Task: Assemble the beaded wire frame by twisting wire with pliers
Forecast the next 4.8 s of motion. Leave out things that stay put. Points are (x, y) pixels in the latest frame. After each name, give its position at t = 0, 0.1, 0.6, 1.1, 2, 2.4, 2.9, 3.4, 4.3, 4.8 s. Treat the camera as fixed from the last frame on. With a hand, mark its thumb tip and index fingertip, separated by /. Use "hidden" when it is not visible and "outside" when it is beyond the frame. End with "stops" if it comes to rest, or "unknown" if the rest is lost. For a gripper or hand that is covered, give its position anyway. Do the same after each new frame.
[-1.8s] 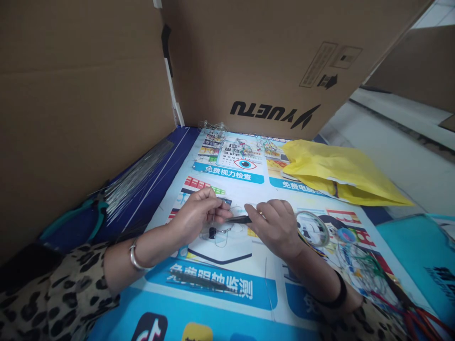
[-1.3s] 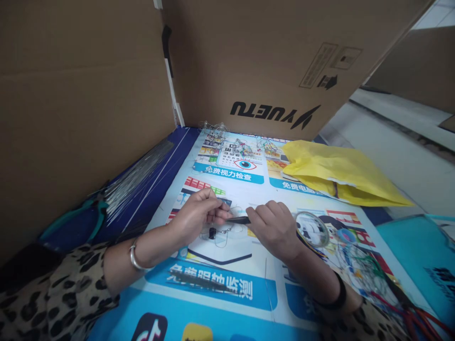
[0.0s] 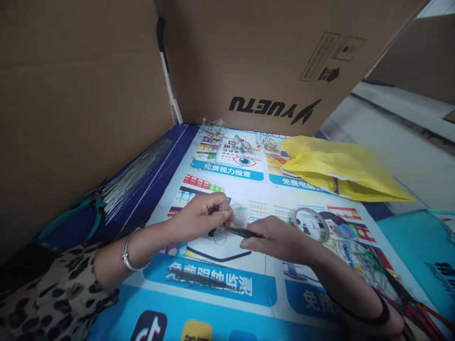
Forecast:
dark needle-nose pliers: (247, 234) (246, 225) (237, 225) (234, 226) (236, 224) (239, 230) (247, 230) (248, 215) (247, 207) (246, 207)
left hand: (231, 213)/(226, 220) (228, 205)/(221, 212) (227, 203)/(217, 208) (227, 204)/(216, 210) (226, 201)/(219, 208) (228, 211)/(229, 217) (225, 206)/(225, 211) (223, 206)/(225, 212) (219, 206)/(224, 203) (217, 209)/(224, 206)
right hand: (242, 242)/(253, 248) (241, 230)/(249, 231) (243, 221)/(240, 213) (240, 223)/(237, 213) (237, 227)/(243, 225) (232, 236)/(244, 237) (241, 234)/(250, 233) (243, 220)/(252, 219) (243, 210)/(249, 206) (243, 211)/(249, 207)

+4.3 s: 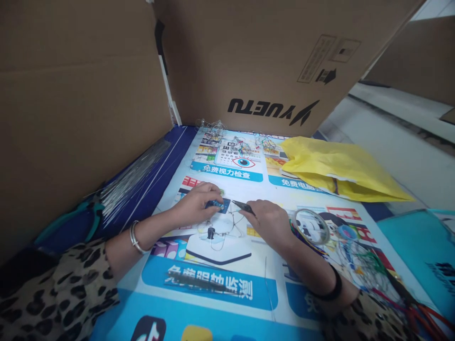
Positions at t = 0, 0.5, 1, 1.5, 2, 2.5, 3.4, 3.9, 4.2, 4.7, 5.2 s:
dark needle-nose pliers: (247, 208) (245, 209) (245, 210) (245, 209) (244, 211) (244, 212) (244, 209) (256, 198) (255, 198) (243, 212) (235, 212)
right hand: (242, 211)/(248, 207) (243, 212)/(249, 209) (245, 214)/(250, 209) (243, 212)/(249, 208) (242, 214)/(248, 209) (242, 215)/(248, 211) (241, 213)/(247, 209) (250, 203)/(247, 200) (253, 200)/(248, 192) (238, 216)/(242, 207) (234, 216)/(240, 212)

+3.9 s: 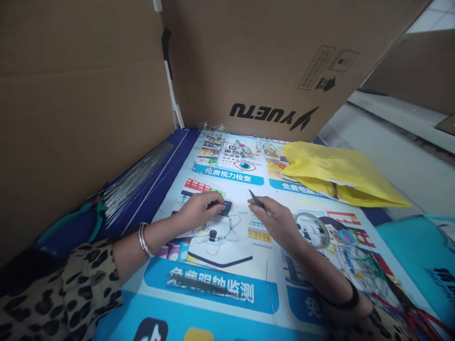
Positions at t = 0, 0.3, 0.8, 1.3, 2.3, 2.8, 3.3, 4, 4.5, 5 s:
dark needle-nose pliers: (258, 202) (257, 201) (245, 215) (237, 215) (234, 214) (233, 214) (234, 216) (238, 221) (246, 203) (235, 214)
right hand: (252, 206)/(249, 203) (255, 203)/(250, 195) (240, 219)/(243, 210) (235, 219)/(242, 214) (235, 219)/(241, 216) (234, 220)/(242, 217) (235, 222)/(243, 218) (236, 225)/(245, 221) (240, 211)/(246, 203) (237, 220)/(244, 213)

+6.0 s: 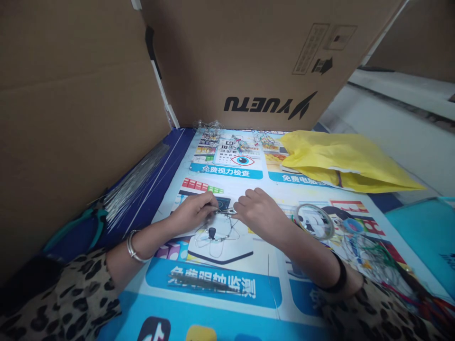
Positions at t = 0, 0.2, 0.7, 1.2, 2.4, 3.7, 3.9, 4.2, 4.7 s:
dark needle-nose pliers: (232, 211) (233, 211) (250, 218) (244, 222) (245, 214) (221, 236) stops
beaded silver wire frame: (220, 227) (220, 227) (220, 228) (218, 229) (215, 229) (206, 224) stops
left hand: (211, 207)/(216, 211) (212, 207)/(216, 211) (216, 208)/(222, 207) (220, 213)/(229, 211) (218, 214)/(225, 213) (208, 209)/(214, 204) (207, 207)/(213, 205) (208, 208)/(213, 204) (208, 202)/(214, 203)
right hand: (234, 216)/(242, 214) (234, 217)/(241, 213) (250, 224)/(258, 220) (247, 227)/(252, 223) (251, 216)/(254, 216) (230, 236)/(226, 229) (228, 235)/(223, 228) (228, 234)/(221, 224) (231, 233)/(225, 227)

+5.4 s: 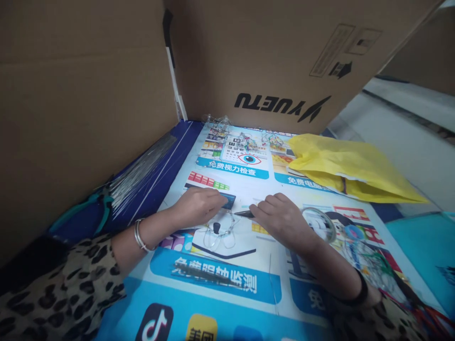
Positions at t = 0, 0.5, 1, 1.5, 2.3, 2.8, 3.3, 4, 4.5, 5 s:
dark needle-nose pliers: (249, 214) (248, 212) (244, 221) (244, 207) (239, 205) (244, 214) (244, 214) (243, 209) (242, 208) (248, 208)
beaded silver wire frame: (220, 223) (219, 231) (219, 233) (218, 229) (218, 229) (216, 229) (216, 229) (213, 220) (212, 219) (213, 217)
left hand: (221, 204)/(226, 204) (223, 207)/(223, 210) (223, 208)/(222, 212) (218, 198)/(219, 202) (219, 200)/(219, 202) (220, 199)/(219, 204) (223, 205)/(223, 208) stops
right hand: (256, 213)/(253, 211) (250, 219)/(256, 215) (246, 227)/(253, 223) (245, 213)/(253, 210) (240, 212)/(248, 209) (246, 218)/(251, 216) (247, 218)/(253, 216) (247, 215)/(252, 212) (248, 210)/(251, 211) (247, 211)/(256, 213)

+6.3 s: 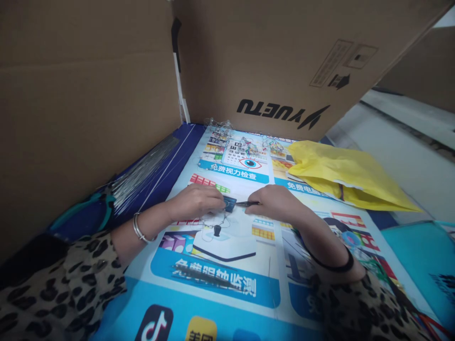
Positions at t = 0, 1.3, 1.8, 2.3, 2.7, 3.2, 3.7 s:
dark needle-nose pliers: (250, 204) (255, 229) (250, 222) (250, 217) (248, 204) (253, 213) (258, 198)
beaded silver wire frame: (215, 219) (220, 231) (223, 234) (227, 233) stops
right hand: (248, 208)/(254, 210) (253, 233)/(261, 234) (248, 225)/(255, 226) (249, 221)/(257, 222) (247, 208)/(254, 209) (252, 217)/(259, 216) (253, 201)/(253, 210)

